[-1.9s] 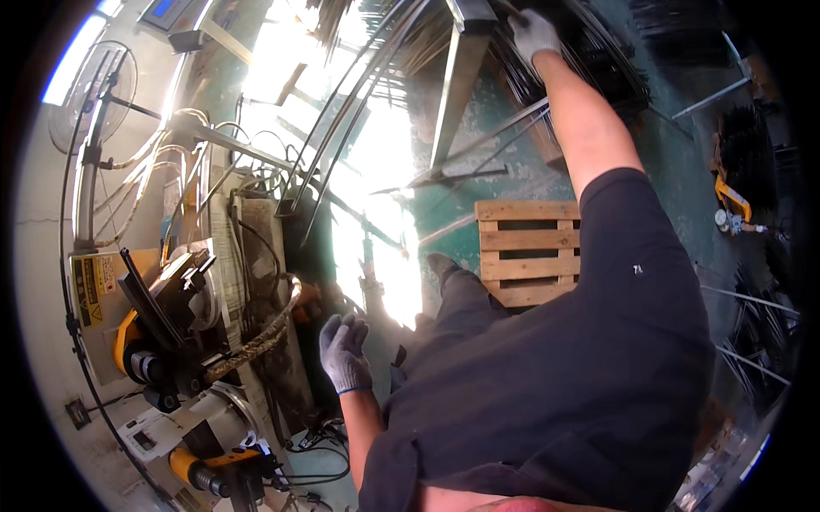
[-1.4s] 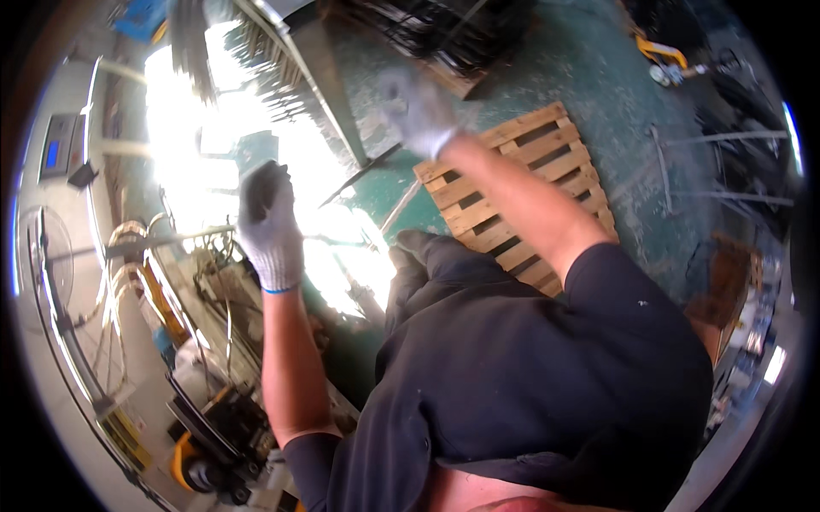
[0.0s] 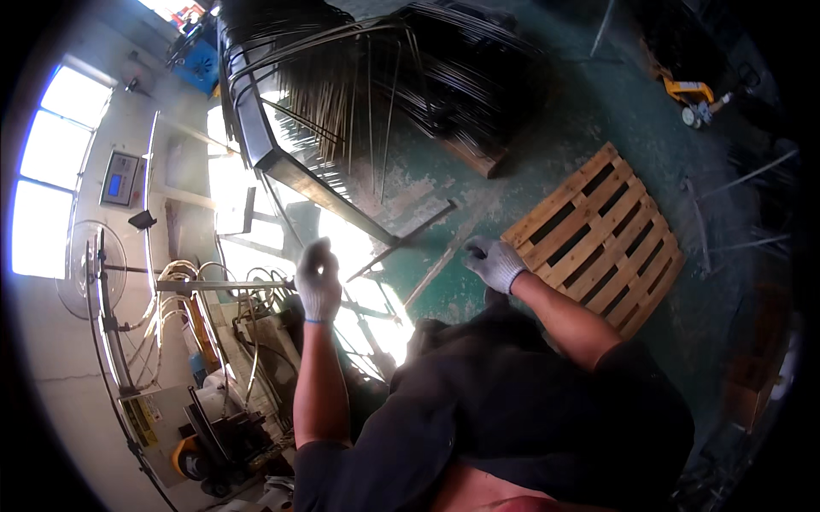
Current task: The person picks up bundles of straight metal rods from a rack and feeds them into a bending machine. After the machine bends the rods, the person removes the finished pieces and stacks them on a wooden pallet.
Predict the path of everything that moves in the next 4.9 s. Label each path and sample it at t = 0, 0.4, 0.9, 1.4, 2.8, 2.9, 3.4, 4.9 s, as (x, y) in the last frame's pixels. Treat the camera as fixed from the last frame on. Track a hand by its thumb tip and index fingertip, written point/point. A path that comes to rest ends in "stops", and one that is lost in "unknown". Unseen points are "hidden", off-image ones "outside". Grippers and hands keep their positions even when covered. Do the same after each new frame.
bundle of thin dark metal rods: (320, 40) (299, 50) (290, 76) (250, 87) hidden hidden hidden hidden
left hand: (327, 253)/(327, 241) (377, 354)/(372, 351) (383, 317)/(377, 314) (403, 311)/(399, 308) (546, 453)/(542, 450) (549, 475)/(546, 475) (576, 478)/(574, 476) outside
right hand: (467, 259)/(469, 251) (367, 42)/(363, 21) (350, 23)/(352, 15) (273, 80)/(271, 81) (438, 500)/(427, 500) outside outside outside

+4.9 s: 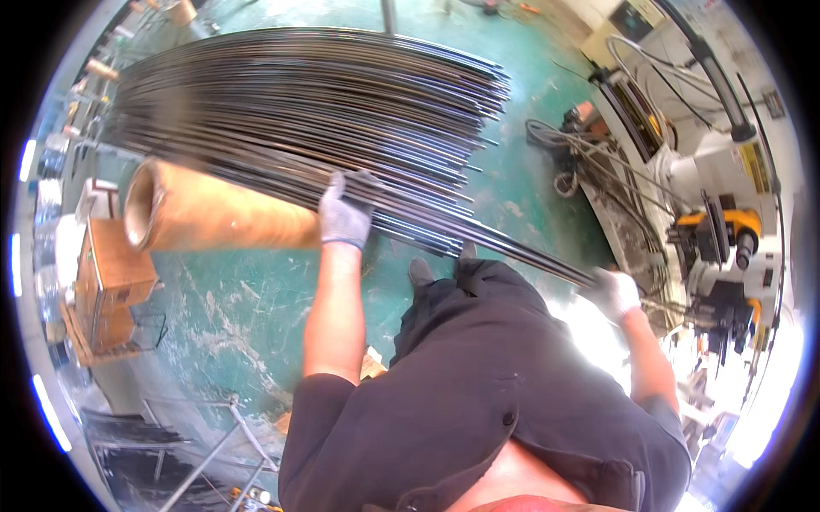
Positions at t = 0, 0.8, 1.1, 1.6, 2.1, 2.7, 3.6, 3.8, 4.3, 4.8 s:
bundle of thin dark metal rods: (352, 187) (524, 267) (596, 241) (664, 238) (677, 226) (674, 227) (649, 235) (652, 234) (732, 131) (744, 173)
left hand: (335, 175)/(352, 174) (446, 120)/(454, 114) (622, 163)/(625, 158) (626, 82)/(632, 95) (644, 98)/(651, 108) (670, 143)/(673, 152) (665, 136)/(667, 145) (640, 90)/(646, 100) outside outside
right hand: (585, 289)/(596, 285) (641, 356)/(643, 356) (645, 320)/(645, 314) (697, 310)/(693, 305) (713, 299)/(711, 297) (712, 275)/(708, 276) (702, 324)/(701, 318) (705, 334)/(703, 327) (602, 328)/(599, 331) (606, 312)/(603, 318)

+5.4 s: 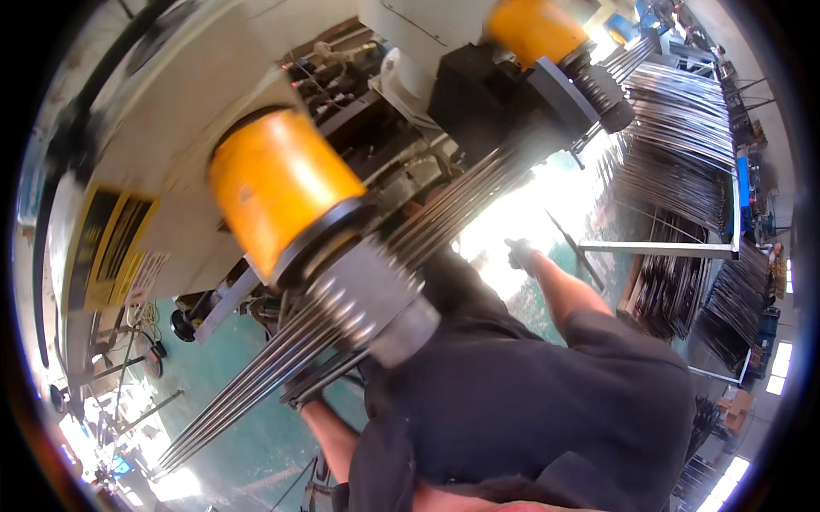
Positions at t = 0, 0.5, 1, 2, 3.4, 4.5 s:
bundle of thin dark metal rods: (442, 215) (442, 215) (442, 215) (473, 196) (499, 222) (504, 230)
left hand: (275, 376)/(285, 361) (306, 330)/(314, 316) (273, 346)/(281, 335) (90, 411)/(89, 382) unknown
right hand: (500, 241)/(503, 251) (500, 255)/(502, 265) (495, 215)/(482, 222) (462, 103)/(451, 111) stops

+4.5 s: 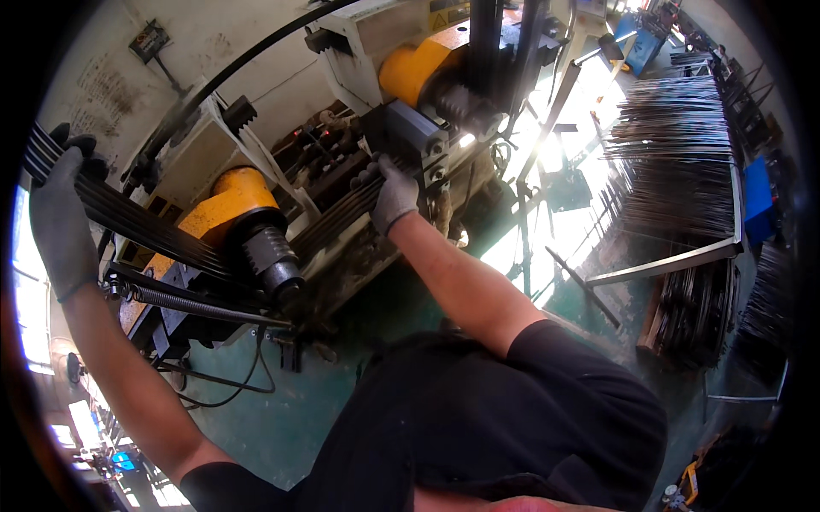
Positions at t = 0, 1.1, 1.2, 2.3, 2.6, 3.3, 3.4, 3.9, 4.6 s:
bundle of thin dark metal rods: (341, 218) (362, 213) (363, 212) (660, 314) (709, 316) hidden hidden hidden hidden
left hand: (74, 148)/(74, 133) (97, 220)/(98, 205) (96, 220)/(96, 204) (416, 365)/(413, 352) (527, 346)/(530, 336) (564, 355)/(552, 349) (562, 362)/(550, 356) (487, 445)/(477, 440) outside
right hand: (385, 154)/(378, 156) (381, 174)/(375, 182) (381, 173)/(375, 182) (669, 272)/(658, 279) (724, 266)/(719, 273) (728, 210)/(734, 213) (710, 219)/(715, 219) (555, 300)/(553, 292) (371, 438)/(357, 425)

